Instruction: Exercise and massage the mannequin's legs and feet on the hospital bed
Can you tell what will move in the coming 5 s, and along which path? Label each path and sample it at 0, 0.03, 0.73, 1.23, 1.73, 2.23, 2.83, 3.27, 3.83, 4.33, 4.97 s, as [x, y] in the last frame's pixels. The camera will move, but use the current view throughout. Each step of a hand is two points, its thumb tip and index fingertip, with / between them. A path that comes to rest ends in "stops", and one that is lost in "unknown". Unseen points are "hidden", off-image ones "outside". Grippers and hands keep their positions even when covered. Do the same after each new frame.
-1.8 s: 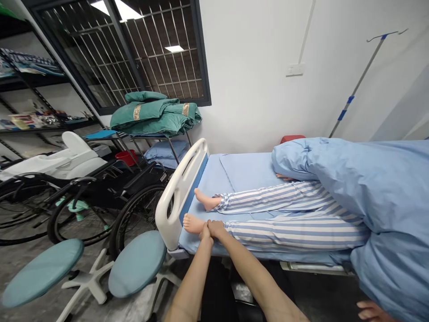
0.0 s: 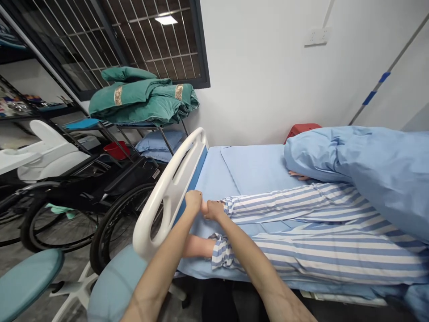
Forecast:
left hand: [198, 196]/[198, 198] [198, 196]/[198, 198] [195, 203]/[196, 199] [198, 197]/[196, 200] [197, 196]/[197, 196] [194, 199]/[195, 199] [200, 195]/[198, 198] [197, 197]/[197, 191] [184, 236]/[182, 229] [185, 231]/[185, 232] [184, 229]/[186, 230]
right hand: [204, 218]/[208, 206] [204, 218]/[208, 206] [204, 219]/[209, 207] [204, 217]/[209, 207] [203, 216]/[209, 206] [204, 219]/[208, 206] [204, 217]/[209, 205] [205, 217]/[208, 205] [203, 244]/[203, 232] [205, 263]/[205, 244] [205, 259]/[206, 245]

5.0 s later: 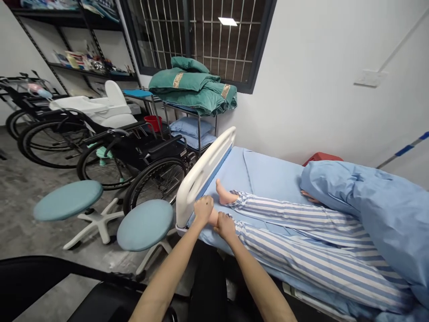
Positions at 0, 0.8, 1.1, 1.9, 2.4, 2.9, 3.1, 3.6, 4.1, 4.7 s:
right hand: [216, 228]/[219, 219] [216, 230]/[219, 219] [215, 228]/[219, 217] [216, 228]/[219, 217] [215, 228]/[220, 216] [215, 226]/[220, 216] [215, 226]/[220, 216] [215, 229]/[219, 217] [220, 214]/[220, 209] [220, 203]/[223, 194]

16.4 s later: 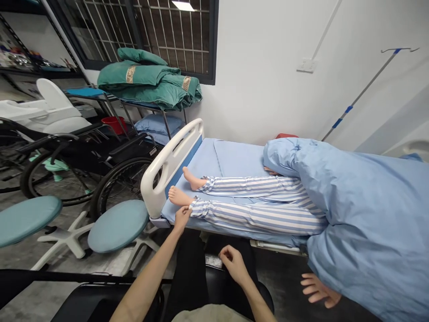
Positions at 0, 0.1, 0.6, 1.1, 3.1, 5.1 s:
mannequin's right foot: [192, 181] [192, 181] [192, 181] [192, 181] [186, 167] [187, 177]
left hand: [192, 209]/[191, 209] [188, 207]/[187, 207] [181, 213]/[179, 211] [198, 204]/[200, 201] [199, 168]/[193, 173] [198, 180]/[199, 180]
right hand: [221, 254]/[220, 257] [215, 240]/[214, 243] [205, 212]/[203, 214] [219, 204]/[219, 204] [197, 178]/[198, 172] [205, 171]/[203, 176]

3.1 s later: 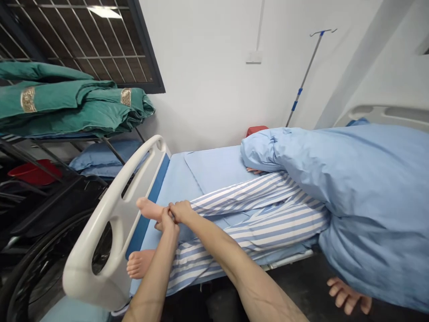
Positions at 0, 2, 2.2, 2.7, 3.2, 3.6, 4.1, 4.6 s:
mannequin's right foot: [151, 210] [158, 222] stops
left hand: [170, 205]/[164, 214] [174, 219]/[176, 219] [181, 203]/[184, 208] [204, 192]/[205, 199] [226, 183]/[226, 188] [240, 175]/[242, 180] [252, 178]/[253, 183] [231, 203]/[231, 212]
right hand: [172, 217]/[171, 208] [181, 203]/[181, 210] [185, 198]/[185, 206] [209, 188]/[211, 196] [229, 178]/[229, 186] [245, 174]/[245, 181] [266, 167]/[265, 172] [262, 173]/[261, 174]

